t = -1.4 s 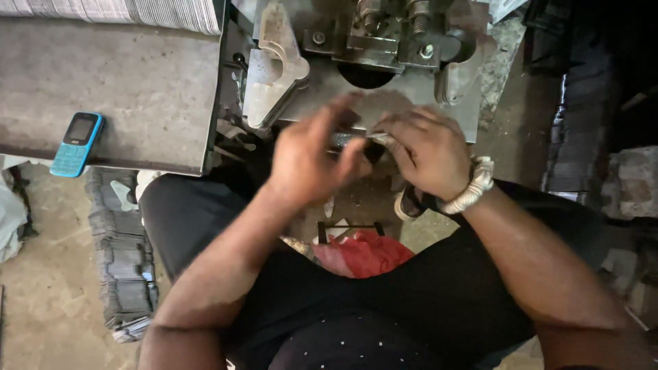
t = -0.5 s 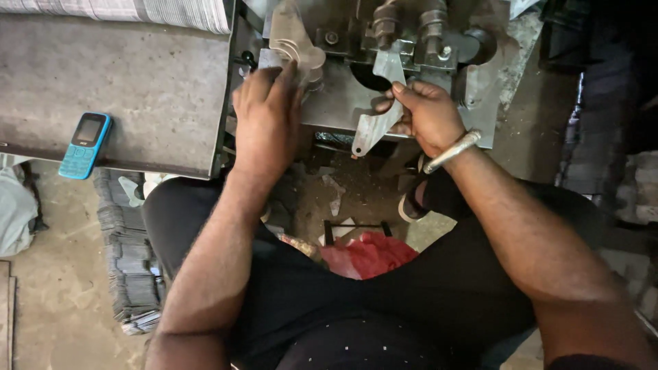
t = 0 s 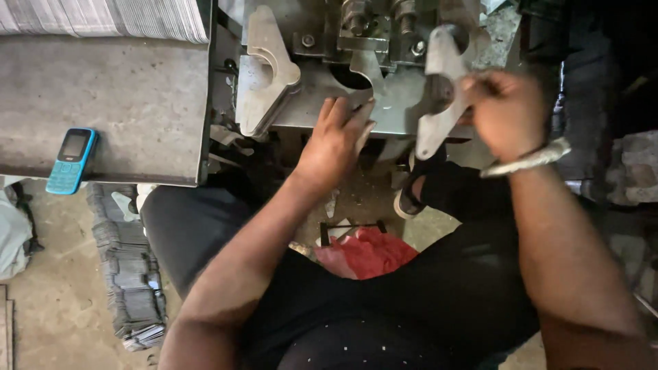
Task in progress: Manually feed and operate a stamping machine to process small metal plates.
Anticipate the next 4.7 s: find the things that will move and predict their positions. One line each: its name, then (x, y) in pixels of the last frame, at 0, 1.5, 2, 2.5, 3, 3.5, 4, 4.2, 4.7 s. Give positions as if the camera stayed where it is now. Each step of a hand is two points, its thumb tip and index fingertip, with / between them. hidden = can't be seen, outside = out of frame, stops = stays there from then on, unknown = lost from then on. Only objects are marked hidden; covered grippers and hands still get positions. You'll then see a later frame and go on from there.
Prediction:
notched flat metal plate: (450, 92) (461, 44) (461, 44) (461, 44) hidden hidden hidden hidden hidden
notched flat metal plate: (372, 84) (370, 108) (368, 101) (418, 103) (458, 47) stops
notched flat metal plate: (276, 70) (267, 59) (272, 56) (365, 89) (373, 83) (374, 84) (365, 118) (370, 106) (365, 98)
left hand: (371, 130)/(373, 104) (281, 108)/(263, 77) (270, 104)/(269, 79) (358, 141)/(363, 112) (369, 133)/(371, 101) (368, 137)/(373, 105) (296, 108)/(281, 75) (274, 106)/(263, 80) (271, 108)/(267, 81)
right hand: (462, 85)/(457, 86) (373, 94)/(366, 107) (376, 79)/(369, 92) (436, 96)/(432, 93) (473, 27)/(477, 22) (410, 102)/(398, 76) (375, 118)/(368, 119) (382, 88)/(373, 99) (375, 80)/(367, 91)

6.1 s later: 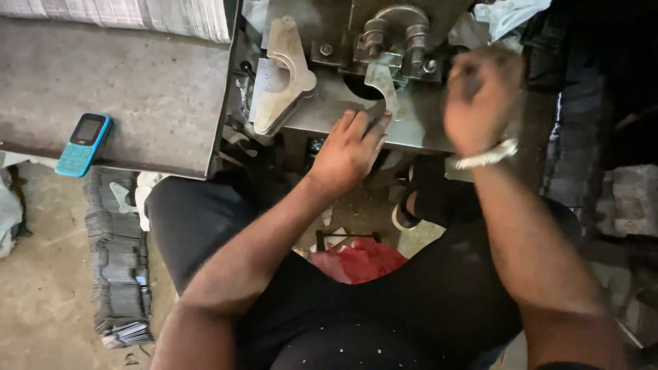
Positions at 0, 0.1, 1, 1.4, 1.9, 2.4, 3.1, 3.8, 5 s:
notched flat metal plate: (385, 88) (386, 91) (378, 110) (382, 107) (479, 91) (472, 58) (472, 58) (472, 58) hidden
notched flat metal plate: (292, 76) (292, 76) (293, 66) (299, 61) (383, 90) (388, 96) (378, 101) (377, 112) (487, 78)
notched flat metal plate: hidden hidden hidden hidden (289, 72) (289, 72) (289, 72) (289, 63) (382, 90)
left hand: (383, 141)/(388, 111) (383, 143)/(389, 115) (289, 115)/(284, 87) (310, 113)/(310, 87) (376, 139)/(380, 111) (378, 143)/(384, 111) (373, 153)/(379, 126) (289, 106)/(277, 82) (382, 136)/(382, 110)
right hand: (458, 75)/(459, 63) (421, 114)/(410, 89) (388, 89)/(380, 100) (396, 92)/(390, 98) (497, 81)/(495, 79) (491, 45)/(509, 34) (412, 125)/(444, 67) (388, 91)/(379, 101) (504, 66)/(506, 64)

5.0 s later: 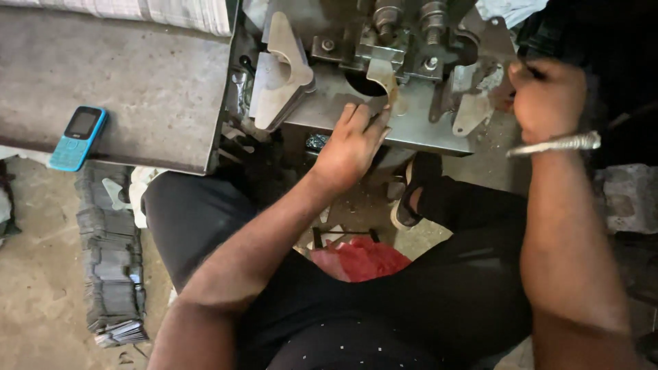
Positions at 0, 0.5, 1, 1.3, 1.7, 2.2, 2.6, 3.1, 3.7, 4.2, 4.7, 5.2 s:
notched flat metal plate: (493, 78) (477, 62) (477, 62) (477, 62) (477, 62) (477, 62) (477, 62) hidden hidden hidden hidden hidden
notched flat metal plate: (387, 88) (388, 84) (385, 91) (376, 90) (378, 129) (382, 109) (376, 111) (496, 64) (477, 53) stops
notched flat metal plate: (290, 70) (290, 70) (290, 70) (290, 70) (290, 70) (291, 61) (347, 92) (387, 85) (384, 85) (372, 134) (380, 106) (376, 105)
notched flat metal plate: hidden hidden hidden hidden hidden hidden (285, 68) (285, 68) (285, 68) (285, 68) (289, 56) (352, 74)
left hand: (385, 135)/(386, 109) (383, 135)/(386, 105) (381, 138)/(387, 111) (380, 139)/(383, 116) (319, 110)/(307, 81) (286, 115)/(283, 83) (332, 136)/(341, 106) (386, 135)/(387, 109) (382, 137)/(388, 105) (336, 114)/(320, 78) (289, 101)/(286, 81) (341, 120)/(350, 92)
right hand: (508, 67)/(509, 65) (501, 38)/(506, 32) (439, 89)/(435, 73) (396, 133)/(383, 104) (390, 120)/(383, 120) (393, 96)/(384, 105) (397, 104)/(390, 106) (513, 56)/(513, 53) (450, 87)/(449, 71) (387, 136)/(382, 132) (393, 88)/(385, 99) (395, 93)/(388, 98)

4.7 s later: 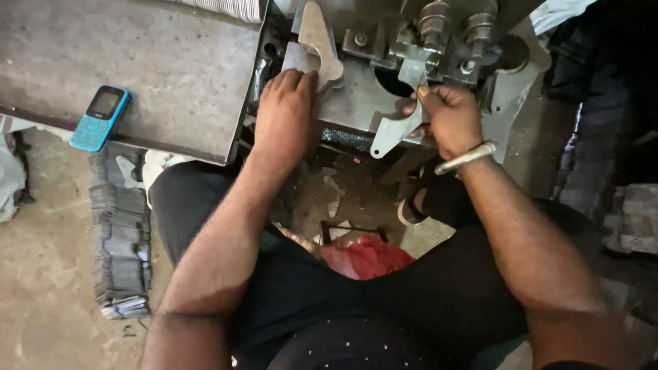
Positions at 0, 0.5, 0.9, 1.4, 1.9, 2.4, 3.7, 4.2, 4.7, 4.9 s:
notched flat metal plate: (411, 107) (408, 106) (519, 89) (523, 60) (523, 60) (523, 60) hidden hidden hidden hidden
notched flat metal plate: (321, 49) (389, 73) (413, 89) (416, 87) (400, 93) (411, 106) (519, 65) (525, 61) (533, 56) (537, 54)
notched flat metal plate: hidden (320, 61) (320, 61) (320, 61) (320, 61) (323, 51) (423, 86) (418, 111) (396, 145) (425, 108)
left hand: (316, 96)/(313, 74) (371, 119)/(383, 90) (403, 135)/(412, 108) (402, 139)/(412, 108) (405, 142)/(402, 112) (314, 95)/(307, 72) (408, 137)/(415, 112) (395, 138)/(407, 116) (381, 119)/(379, 78) (332, 96)/(322, 60)
right hand: (422, 88)/(412, 99) (424, 94)/(416, 98) (533, 78)/(534, 83) (538, 51)/(544, 44) (415, 143)/(406, 113) (418, 88)/(407, 98) (549, 44)/(554, 39) (437, 114)/(434, 93) (410, 152)/(403, 130) (428, 99)/(414, 104)

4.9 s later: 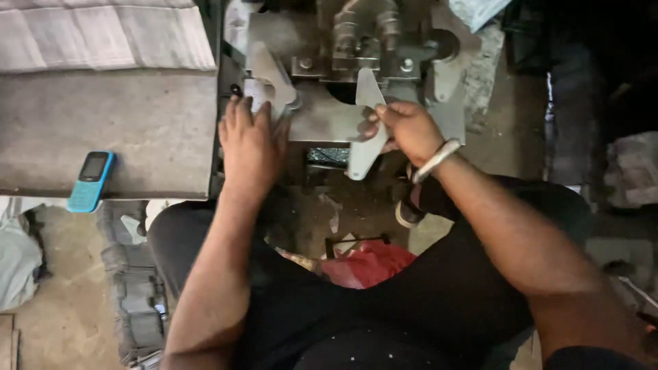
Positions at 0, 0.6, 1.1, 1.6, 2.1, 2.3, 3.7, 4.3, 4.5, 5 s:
notched flat metal plate: (372, 121) (360, 116) (424, 106) (439, 57) (439, 57) (439, 57) (439, 57) (439, 57) (439, 57) hidden
notched flat metal plate: (276, 82) (265, 87) (358, 106) (359, 94) (344, 97) (324, 115) (347, 116) (343, 121) (379, 130) (430, 57)
notched flat metal plate: hidden hidden (270, 97) (270, 97) (270, 97) (270, 97) (265, 85) (317, 105) (347, 107) (351, 101)
left hand: (285, 129)/(268, 101) (273, 127)/(268, 108) (355, 144)/(358, 123) (368, 142)/(366, 116) (360, 147)/(361, 124) (349, 150)/(342, 124) (267, 135)/(263, 107) (314, 150)/(316, 127) (346, 149)/(348, 126) (354, 149)/(353, 119)
right hand: (375, 112)/(365, 119) (367, 98)/(360, 108) (440, 100)/(434, 96) (470, 33)/(475, 30) (384, 132)/(364, 100) (365, 147)/(348, 126) (365, 97)/(359, 109) (360, 104)/(357, 110) (400, 113)/(395, 112) (453, 37)/(457, 35)

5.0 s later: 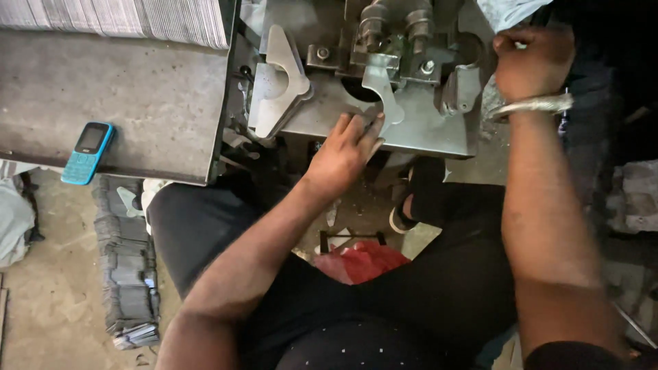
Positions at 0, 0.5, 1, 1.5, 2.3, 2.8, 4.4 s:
notched flat metal plate: (385, 97) (382, 89) (384, 130) (386, 112) (498, 66) (505, 30) hidden
stack of punched metal plates: (473, 68) (473, 68) (473, 68) (473, 68) (473, 68) (509, 39) (408, 50)
left hand: (378, 147)/(381, 115) (379, 147)/(384, 118) (321, 108)/(311, 81) (290, 113)/(285, 88) (336, 126)/(332, 101) (477, 106)/(487, 74) unknown
right hand: (499, 40)/(504, 39) (402, 132)/(393, 99) (392, 119)/(386, 129) (393, 92)/(386, 104) (515, 53)/(511, 52) (519, 48)/(517, 52) (413, 26)/(427, 1)

